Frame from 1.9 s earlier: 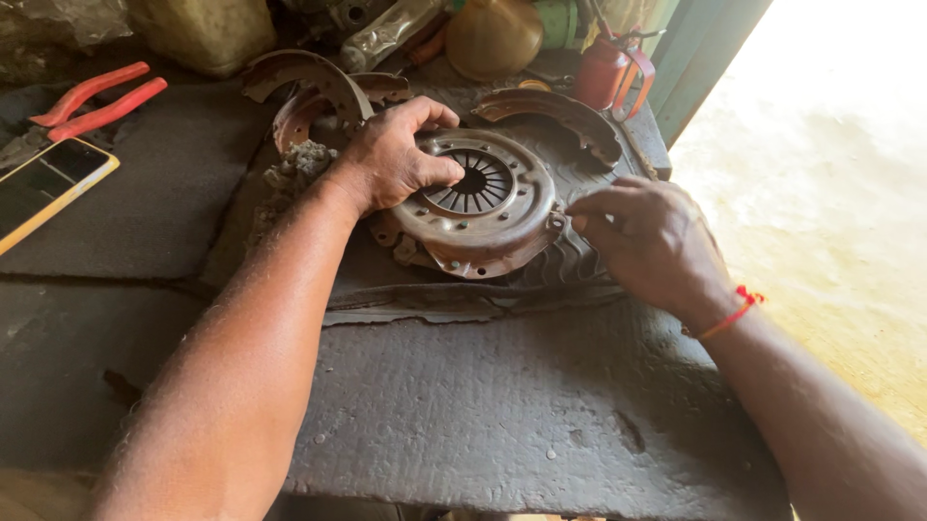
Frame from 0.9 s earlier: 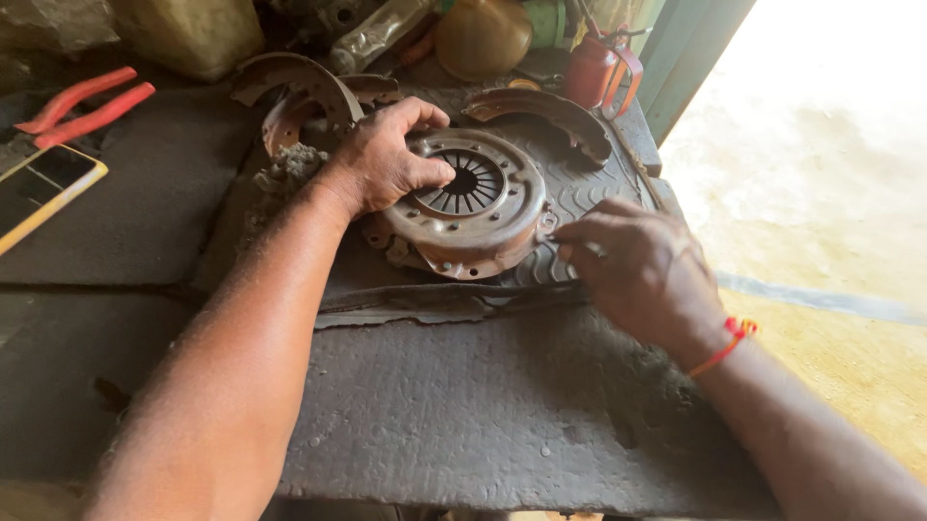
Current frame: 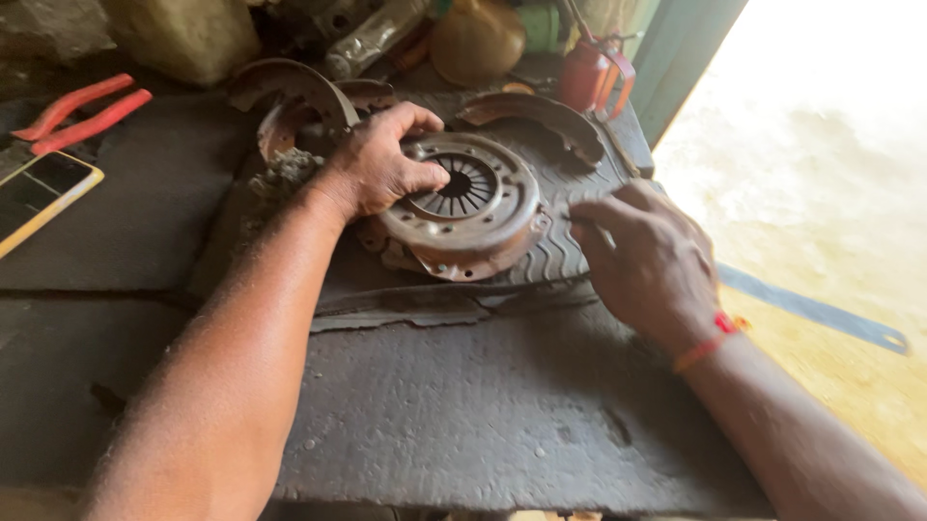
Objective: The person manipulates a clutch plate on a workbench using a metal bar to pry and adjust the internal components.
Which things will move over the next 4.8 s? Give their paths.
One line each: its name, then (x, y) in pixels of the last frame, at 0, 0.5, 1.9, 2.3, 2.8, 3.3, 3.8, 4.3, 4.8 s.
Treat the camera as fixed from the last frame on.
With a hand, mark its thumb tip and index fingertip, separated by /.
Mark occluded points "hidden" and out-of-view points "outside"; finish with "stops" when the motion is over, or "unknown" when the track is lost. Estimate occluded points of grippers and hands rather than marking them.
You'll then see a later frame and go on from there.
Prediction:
long flat hacksaw blade: (724, 275) (734, 284) (700, 244) (704, 247) (691, 268) (671, 249) (671, 264) (666, 254) (669, 269)
left hand: (444, 177)/(438, 125) (551, 252)/(500, 160) (514, 182)/(486, 153) (512, 181)/(487, 151) (509, 180)/(489, 153) (500, 178)/(482, 164) (484, 148)/(474, 134) (468, 141)/(467, 129) (464, 139)/(464, 128)
right hand: (578, 226)/(573, 215) (587, 218)/(589, 207) (551, 221)/(546, 214) (552, 233)/(541, 230) (519, 246)/(517, 235) (518, 250)/(516, 246) (493, 269)/(501, 261) (499, 249)/(499, 234) (510, 256)/(511, 249)

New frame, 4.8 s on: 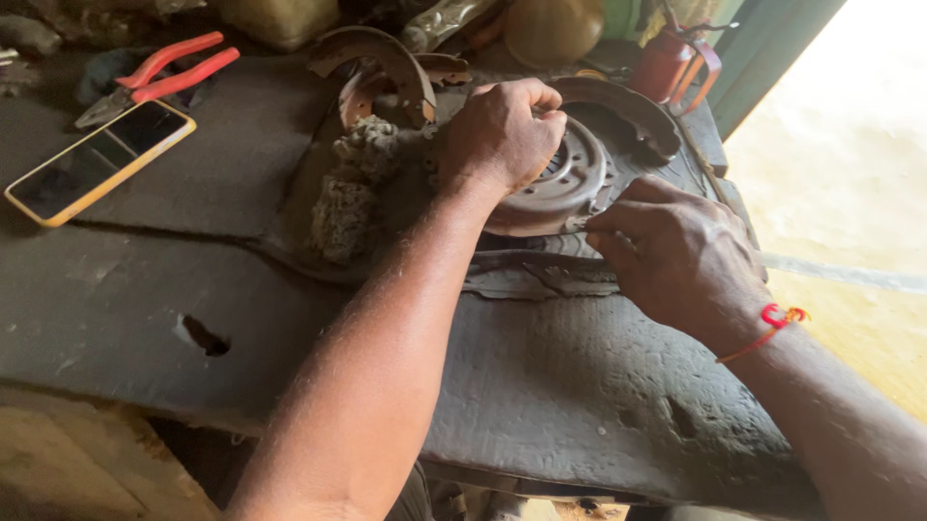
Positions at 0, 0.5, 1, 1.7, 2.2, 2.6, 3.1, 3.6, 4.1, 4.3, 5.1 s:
round metal clutch pressure plate: (526, 166) (528, 166) (528, 168) (524, 167) (526, 165) (527, 170) (504, 160) (494, 165) (494, 172) stops
long flat hacksaw blade: (765, 260) (776, 264) (756, 261) (758, 274) (797, 270) (795, 271) (795, 257) (800, 247) (765, 199) (767, 211) (772, 251)
left hand: (551, 116)/(550, 105) (554, 120)/(556, 111) (555, 114)/(555, 103) (550, 108)/(550, 108) (572, 143)/(544, 127) (627, 216)/(582, 134) (535, 255)/(559, 172) (550, 149)/(512, 116) (560, 165)/(511, 120) (559, 164)/(511, 119) (556, 162)/(506, 115)
right hand: (593, 235)/(592, 228) (599, 230)/(599, 223) (582, 251)/(571, 240) (609, 217)/(604, 210) (661, 191)/(663, 182) (661, 189)/(663, 181) (666, 178)/(663, 169) (636, 201)/(635, 193) (607, 174)/(604, 169) (605, 190)/(606, 182) (615, 179)/(624, 162)

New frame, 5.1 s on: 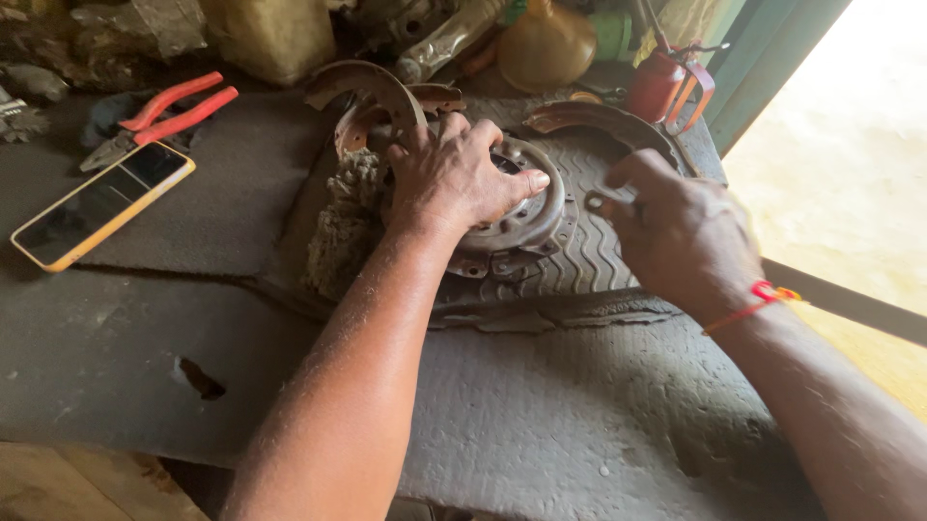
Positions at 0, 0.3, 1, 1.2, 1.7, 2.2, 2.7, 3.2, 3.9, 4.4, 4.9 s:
long flat hacksaw blade: (768, 272) (741, 275) (746, 274) (720, 294) (748, 289) (747, 278) (747, 251) (748, 225) (750, 227) (744, 237) (730, 217)
right hand: (606, 201)/(614, 183) (581, 211)/(582, 206) (588, 210)/(583, 206) (573, 245)/(572, 227) (586, 228)/(576, 216) (587, 223)/(587, 217) (612, 200)/(600, 192) (595, 235)/(588, 223) (598, 200)/(599, 185) (587, 219)/(586, 216) (579, 231)/(582, 229)

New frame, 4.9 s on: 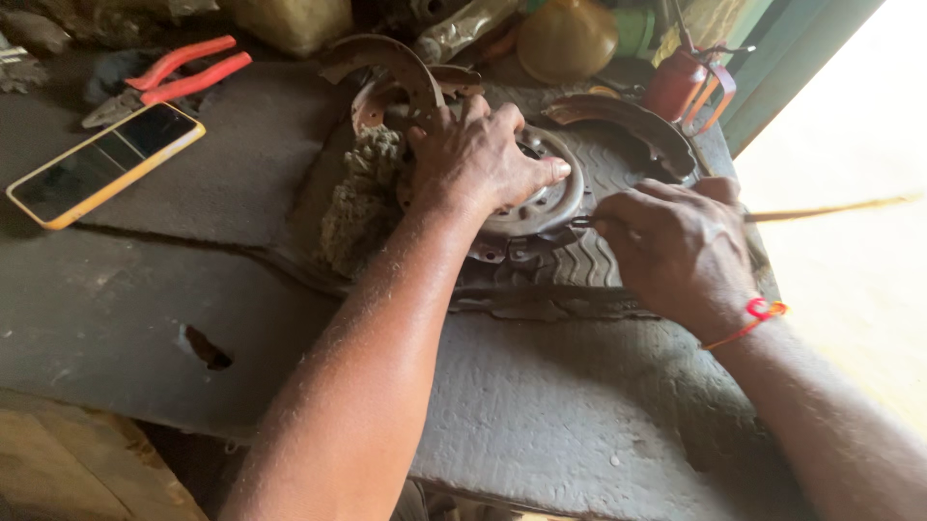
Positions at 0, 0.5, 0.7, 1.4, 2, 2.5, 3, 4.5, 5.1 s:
long flat hacksaw blade: (753, 217) (751, 190) (757, 198) (756, 247) (756, 253) (751, 245) (761, 243) (609, 100) (646, 111)
right hand: (599, 223)/(602, 221) (589, 225)/(592, 222) (596, 212)/(599, 206) (593, 228)/(598, 224) (594, 219)/(601, 215) (580, 225)/(593, 226) (607, 189)/(624, 161) (559, 160)/(555, 148) (566, 156)/(559, 146)

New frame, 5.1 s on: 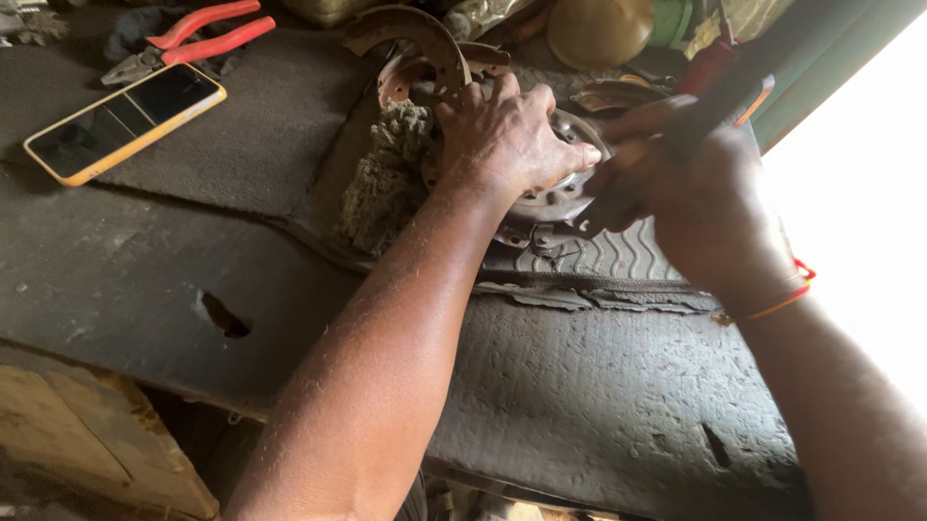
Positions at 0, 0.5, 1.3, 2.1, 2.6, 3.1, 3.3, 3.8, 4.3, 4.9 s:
long flat hacksaw blade: (710, 110) (647, 90) (704, 93) (654, 83) (646, 75) (636, 91) (648, 90) (652, 102) (752, 100) (752, 88)
left hand: (588, 167)/(544, 111) (598, 158)/(546, 113) (595, 164)/(548, 109) (603, 162)/(552, 107) (585, 165)/(544, 109) (570, 159)/(547, 117) (583, 161)/(547, 112) (593, 162)/(550, 113) (601, 169)/(550, 113) (604, 168)/(554, 116)
right hand: (617, 152)/(608, 142) (592, 185)/(587, 167) (640, 123)/(643, 127) (607, 147)/(635, 138) (587, 147)/(623, 141) (587, 180)/(594, 160) (606, 175)/(613, 155) (626, 178)/(620, 159) (676, 145)/(668, 121) (667, 165)/(664, 138)

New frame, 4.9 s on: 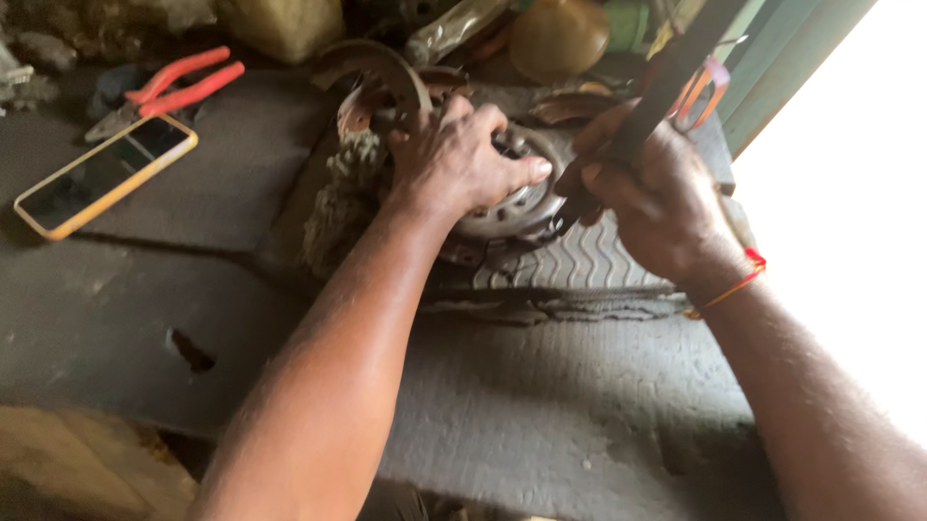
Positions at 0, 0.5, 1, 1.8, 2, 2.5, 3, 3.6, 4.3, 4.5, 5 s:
long flat hacksaw blade: (663, 90) (692, 79) (694, 102) (681, 101) (679, 96) (679, 106) (672, 90) (761, 87) (668, 97) (685, 82) (707, 96)
left hand: (550, 175)/(503, 130) (551, 178)/(503, 130) (548, 177)/(498, 127) (549, 177)/(502, 135) (550, 178)/(502, 128) (548, 175)/(501, 126) (546, 175)/(499, 127) (541, 196)/(519, 133) (541, 200)/(520, 144) stops
right hand: (599, 168)/(592, 143) (608, 154)/(593, 125) (613, 164)/(620, 147) (611, 160)/(611, 151) (610, 162)/(612, 153) (604, 169)/(609, 160) (606, 157)/(608, 152) (660, 127)/(679, 112) (614, 156)/(615, 150) (616, 153)/(618, 143) (624, 146)/(631, 134)

